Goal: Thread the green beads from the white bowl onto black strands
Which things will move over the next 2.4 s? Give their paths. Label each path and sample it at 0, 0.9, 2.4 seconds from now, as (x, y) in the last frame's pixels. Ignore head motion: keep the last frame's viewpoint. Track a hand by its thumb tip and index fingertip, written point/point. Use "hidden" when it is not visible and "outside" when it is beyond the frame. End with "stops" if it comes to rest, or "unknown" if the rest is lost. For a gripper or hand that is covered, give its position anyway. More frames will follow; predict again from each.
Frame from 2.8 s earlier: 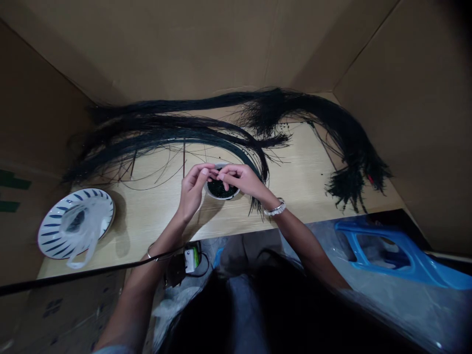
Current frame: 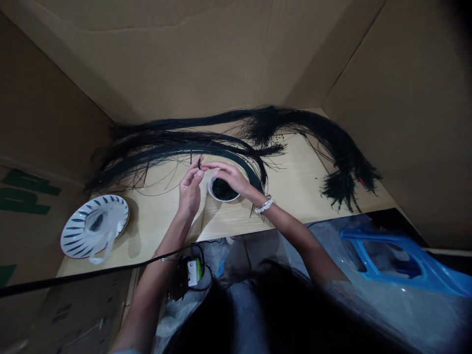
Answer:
thin black strand: (201, 165) (175, 156) (284, 117)
left hand: (202, 170)/(207, 171) (174, 158)/(178, 158) (200, 117)/(194, 120)
right hand: (210, 170)/(202, 168) (206, 184)/(204, 183) (387, 121)/(388, 122)

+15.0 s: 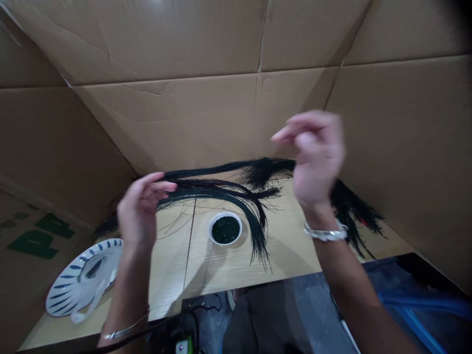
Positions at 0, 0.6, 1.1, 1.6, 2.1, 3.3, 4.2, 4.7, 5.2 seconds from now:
thin black strand: (221, 162) (230, 201) (227, 200) (223, 207) (225, 211) (224, 205) (223, 203) (230, 206) (229, 208)
left hand: (140, 185)/(161, 177) (203, 205)/(207, 204) (202, 206)/(206, 204) (214, 212)/(218, 206) (223, 217)/(228, 211) (210, 210)/(213, 208) (210, 207)/(210, 209) (221, 214)/(221, 216) (227, 219)/(227, 214)
right hand: (285, 143)/(275, 133) (256, 198)/(255, 198) (250, 195)/(249, 198) (234, 205)/(231, 208) (227, 215)/(228, 217) (240, 202)/(236, 202) (239, 200)/(238, 197) (237, 198)/(238, 200) (234, 203)/(235, 204)

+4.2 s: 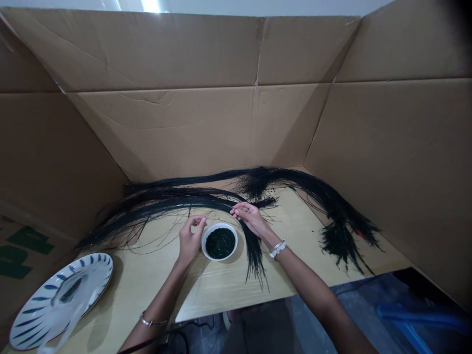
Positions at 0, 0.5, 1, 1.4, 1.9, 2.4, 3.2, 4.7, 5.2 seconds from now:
thin black strand: (218, 215) (226, 219) (225, 220) (221, 226) stops
left hand: (205, 219)/(205, 221) (216, 227)/(216, 228) (223, 232)/(222, 227) (220, 229)/(221, 227) (212, 226)/(212, 226) (217, 229)/(215, 229) (220, 231)/(218, 229) (219, 231)/(221, 243) (216, 233)/(218, 233)
right hand: (235, 212)/(234, 209) (233, 211)/(234, 211) (229, 216)/(230, 216) (221, 227)/(221, 229) (218, 231)/(219, 234) (218, 231)/(216, 226) (226, 223)/(221, 229) (223, 230)/(228, 243) (223, 227)/(222, 233)

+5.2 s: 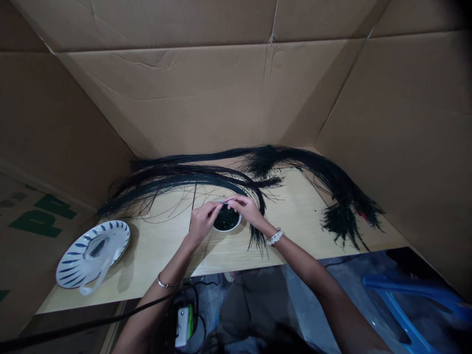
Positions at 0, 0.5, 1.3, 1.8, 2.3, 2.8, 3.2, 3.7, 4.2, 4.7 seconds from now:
thin black strand: (224, 202) (227, 199) (220, 186) (233, 185) (220, 184) (236, 191) (232, 195) stops
left hand: (221, 207)/(223, 208) (219, 205)/(221, 207) (184, 193)/(185, 195) (180, 192)/(181, 194) (196, 198)/(199, 182) (240, 194)/(238, 193) (235, 196)/(229, 199) stops
right hand: (228, 201)/(226, 207) (234, 192)/(232, 198) (259, 176)/(257, 178) (293, 166)/(290, 169) (245, 184)/(240, 186) (238, 189)/(235, 193) (236, 191)/(232, 193) (233, 194)/(233, 196) (233, 195)/(234, 197) (236, 192)/(236, 194)

